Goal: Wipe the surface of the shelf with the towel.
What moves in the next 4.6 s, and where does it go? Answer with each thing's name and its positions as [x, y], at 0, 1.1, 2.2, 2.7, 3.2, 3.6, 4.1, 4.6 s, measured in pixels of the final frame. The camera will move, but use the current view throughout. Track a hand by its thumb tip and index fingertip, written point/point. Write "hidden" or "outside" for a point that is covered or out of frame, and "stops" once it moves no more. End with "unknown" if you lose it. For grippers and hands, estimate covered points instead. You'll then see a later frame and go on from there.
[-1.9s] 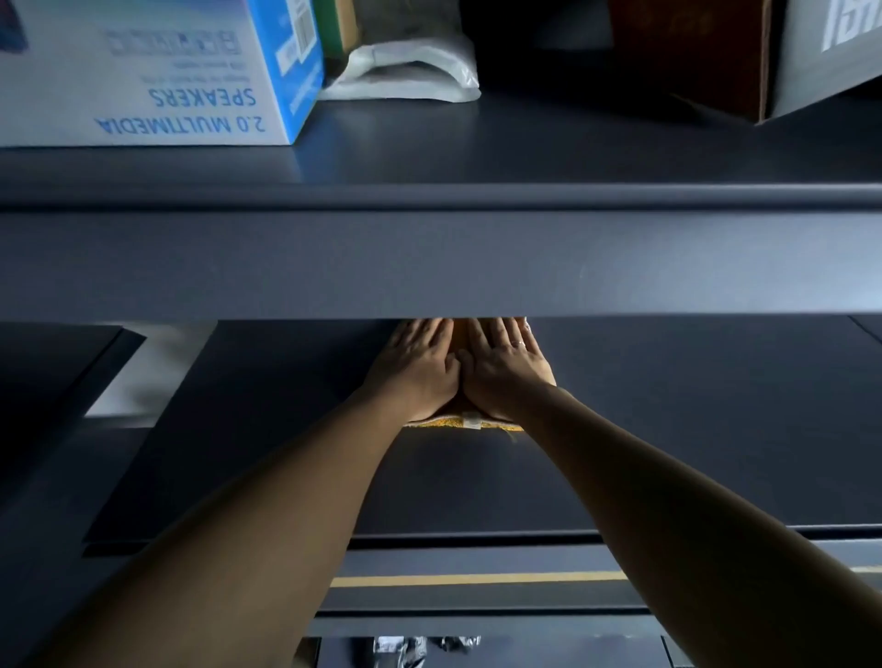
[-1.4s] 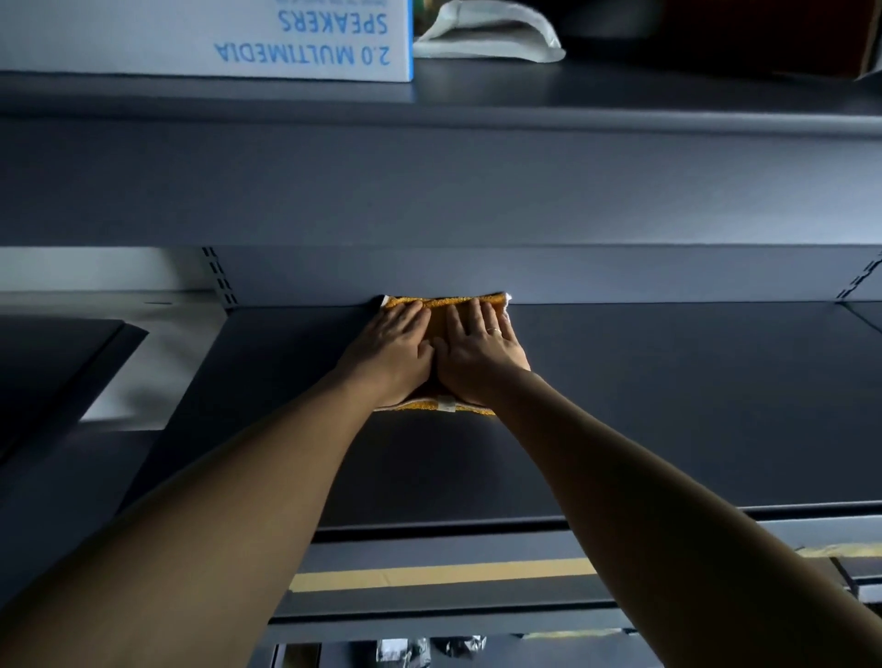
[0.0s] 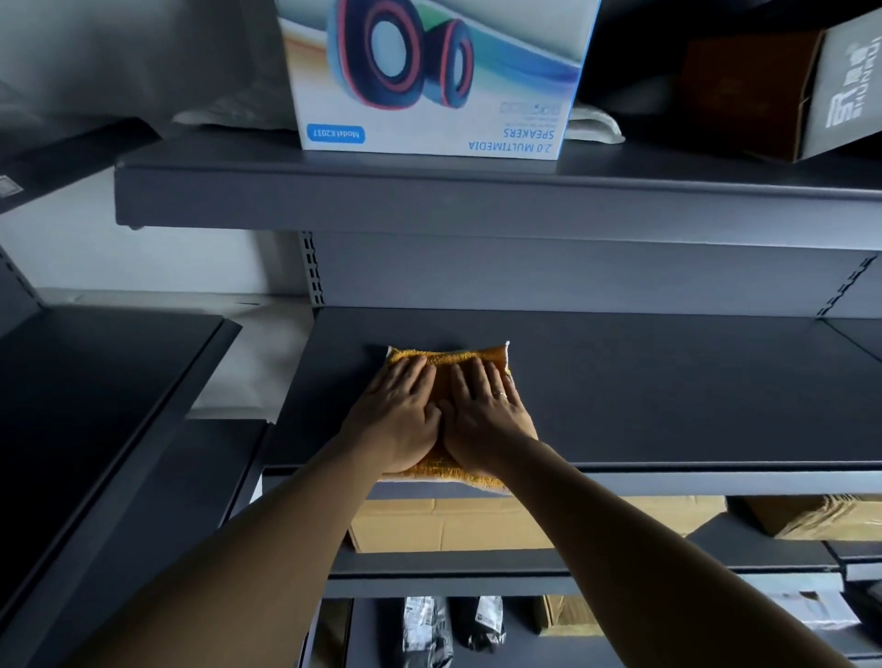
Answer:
orange towel: [444, 413] [412, 349] [365, 404] [364, 355] [360, 351] [346, 385] [346, 497] [396, 535]
left hand: [438, 392]/[431, 351] [402, 331]/[398, 303] [352, 386]/[350, 346] [353, 338]/[349, 307] [347, 334]/[343, 306] [337, 377]/[327, 345] [308, 477]/[300, 463] [379, 537]/[354, 509]
right hand: [439, 396]/[456, 359] [408, 332]/[426, 307] [356, 390]/[377, 353] [358, 339]/[375, 312] [354, 334]/[370, 310] [338, 374]/[352, 349] [374, 469]/[362, 429] [431, 494]/[443, 457]

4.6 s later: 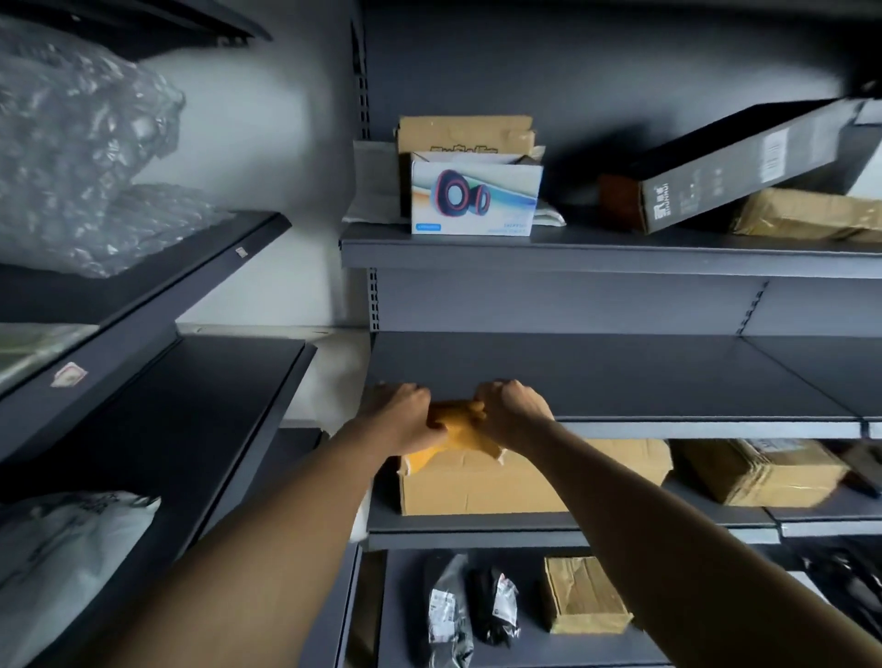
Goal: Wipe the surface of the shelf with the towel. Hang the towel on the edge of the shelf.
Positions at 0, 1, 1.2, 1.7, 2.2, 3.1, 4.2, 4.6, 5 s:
orange towel: [452, 432] outside outside outside outside outside outside outside outside
left hand: [446, 423]/[428, 417] outside outside outside outside outside outside outside outside
right hand: [470, 411]/[475, 396] outside outside outside outside outside outside outside outside

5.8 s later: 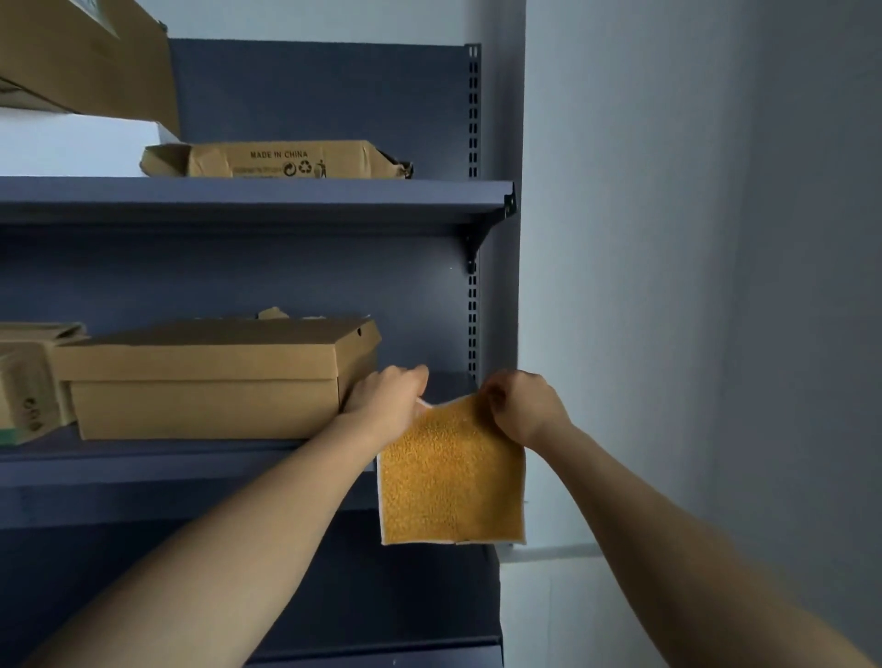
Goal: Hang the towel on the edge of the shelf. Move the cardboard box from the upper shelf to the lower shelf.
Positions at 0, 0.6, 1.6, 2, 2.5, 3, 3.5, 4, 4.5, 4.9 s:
orange towel: [452, 472] [458, 482] [490, 459] stops
plain brown shoebox with lid: [220, 379] [220, 379] [200, 381] [183, 379] [31, 469] outside [226, 653] [298, 553] [301, 549] [316, 550]
left hand: [420, 399]/[417, 390] [432, 392]/[430, 400] [112, 355]/[85, 330] [74, 352]/[47, 325] outside outside [72, 652]/[41, 615] [208, 570]/[178, 539] [201, 579]/[157, 551] [115, 645]/[90, 583]
right hand: [492, 393]/[479, 393] [440, 391]/[440, 383] [263, 346]/[346, 326] [247, 356]/[326, 335] [134, 434]/[285, 380] outside/[288, 632] [283, 650]/[375, 596] [337, 565]/[384, 536] [317, 583]/[406, 556] [150, 659]/[276, 578]

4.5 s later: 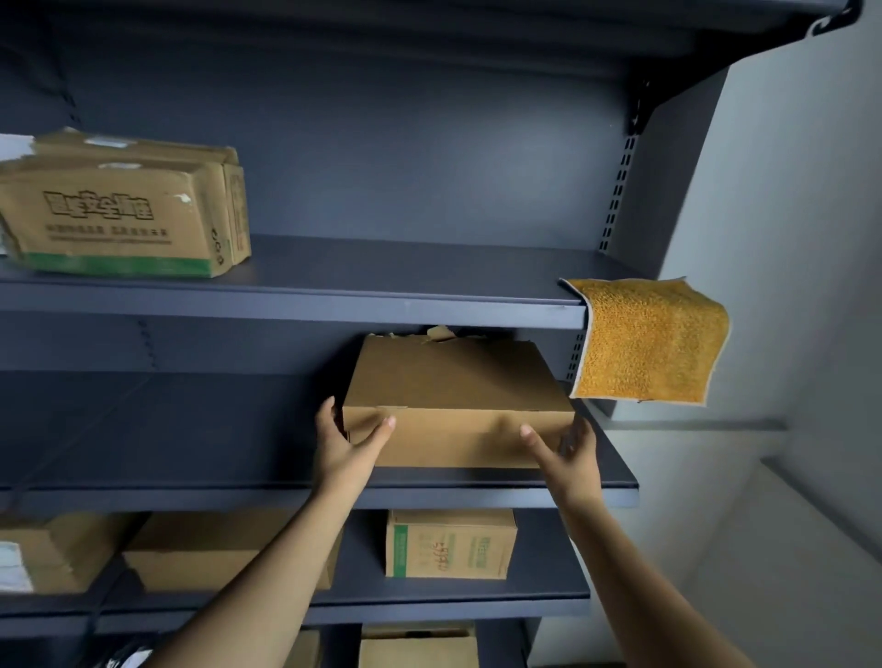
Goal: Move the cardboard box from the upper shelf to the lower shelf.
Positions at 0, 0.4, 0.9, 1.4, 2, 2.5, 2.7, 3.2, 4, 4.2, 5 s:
plain brown shoebox with lid: [455, 402] [480, 403] stops
worn small cardboard boxes with green stripe: [121, 207] [121, 207] [121, 207] [121, 207] [122, 210] [40, 290] [47, 429] [180, 436] [244, 398] [224, 397] [193, 401]
left hand: [392, 418]/[334, 393] [401, 456]/[340, 407] [160, 266]/[104, 207] [27, 154]/outside [62, 203]/[17, 142] outside outside [126, 449]/[94, 380] [203, 421]/[186, 362] [178, 419]/[152, 364] outside
right hand: [517, 426]/[569, 412] [461, 466]/[523, 414] [197, 260]/[291, 194] [99, 179]/[218, 140] [91, 201]/[161, 165] outside/[117, 221] outside/[123, 376] [164, 457]/[230, 406] [247, 430]/[287, 398] [223, 423]/[297, 391] outside

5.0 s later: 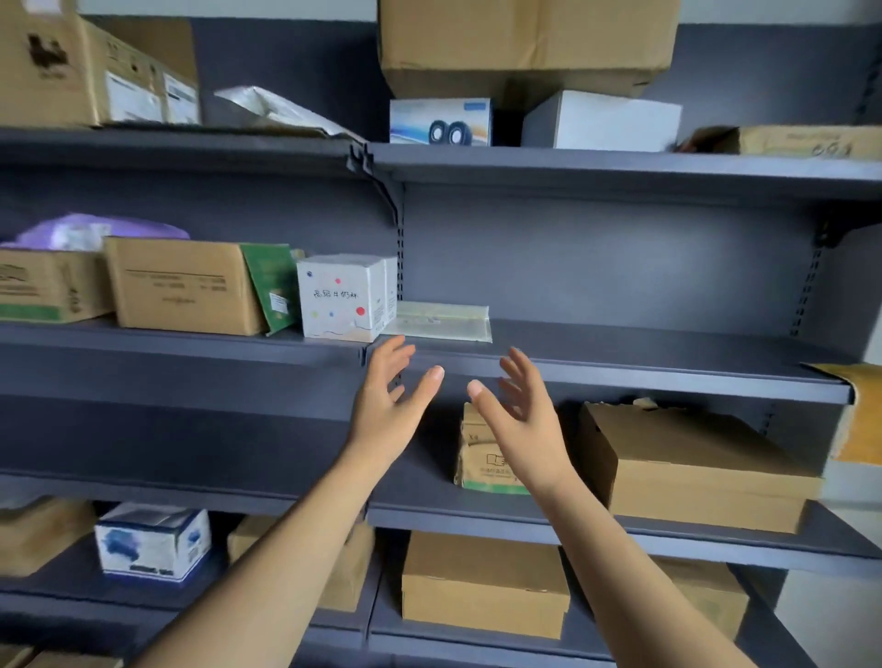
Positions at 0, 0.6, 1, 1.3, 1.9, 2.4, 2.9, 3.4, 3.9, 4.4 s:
white boxes with colored dots: [346, 298] [346, 298] [351, 293] [353, 289] [348, 312] [342, 488] [366, 442] [386, 437] [378, 442] [378, 442]
left hand: [436, 372]/[411, 338] [323, 261]/[292, 243] [343, 265]/[334, 254] [344, 267]/[336, 250] [329, 274]/[310, 251] [327, 441]/[319, 432] [357, 436]/[349, 406] [378, 445]/[363, 410] [347, 438]/[331, 406] [228, 343]/[220, 312]
right hand: [474, 384]/[510, 344] [353, 261]/[400, 245] [347, 265]/[367, 260] [349, 265]/[357, 261] [355, 283]/[361, 277] [334, 446]/[346, 447] [353, 429]/[369, 409] [383, 441]/[394, 409] [368, 437]/[408, 404] [248, 349]/[291, 306]

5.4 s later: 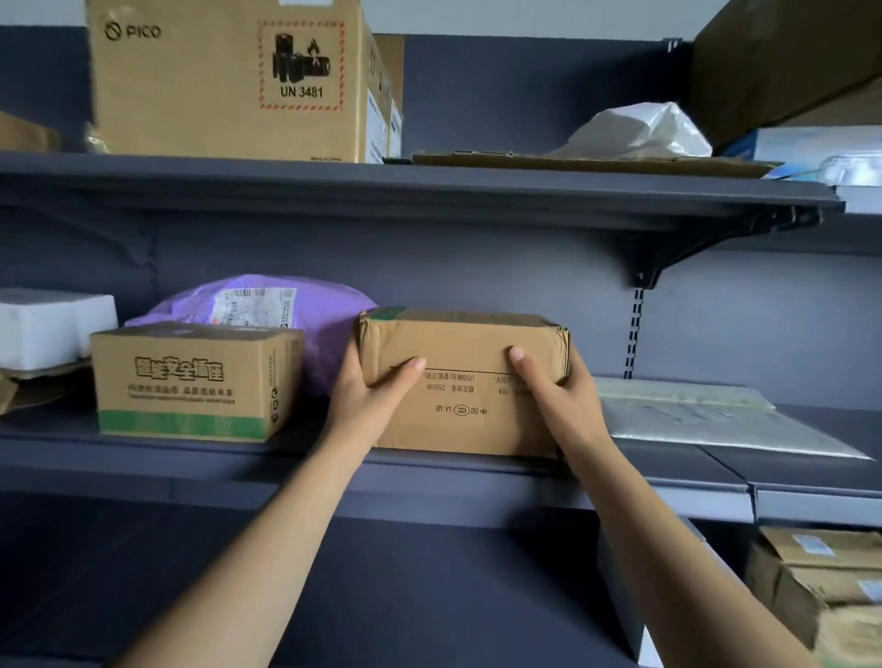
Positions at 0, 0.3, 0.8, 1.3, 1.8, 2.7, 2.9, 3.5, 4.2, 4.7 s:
brown cardboard box with green flap: [463, 384] [475, 393] [565, 596] outside [467, 591] [468, 579] stops
neat cardboard box with green stripe: [196, 383] [196, 383] [196, 383] [196, 383] [196, 383] [196, 383] [196, 383] [196, 383] [196, 383] [236, 386]
left hand: [425, 360]/[377, 323] [423, 376]/[383, 333] [468, 575]/[386, 466] outside/[382, 623] [427, 596]/[392, 530] [423, 610]/[378, 551] [441, 632]/[398, 565] [313, 579]/[274, 481] [99, 336]/[88, 289] [162, 351]/[162, 339]
right hand: [511, 349]/[528, 333] [535, 360]/[553, 337] [746, 583]/[738, 481] outside [512, 597]/[544, 534] [518, 617]/[574, 565] [516, 649]/[560, 580] [340, 581]/[414, 473] [192, 338]/[272, 300] [198, 348]/[234, 331]

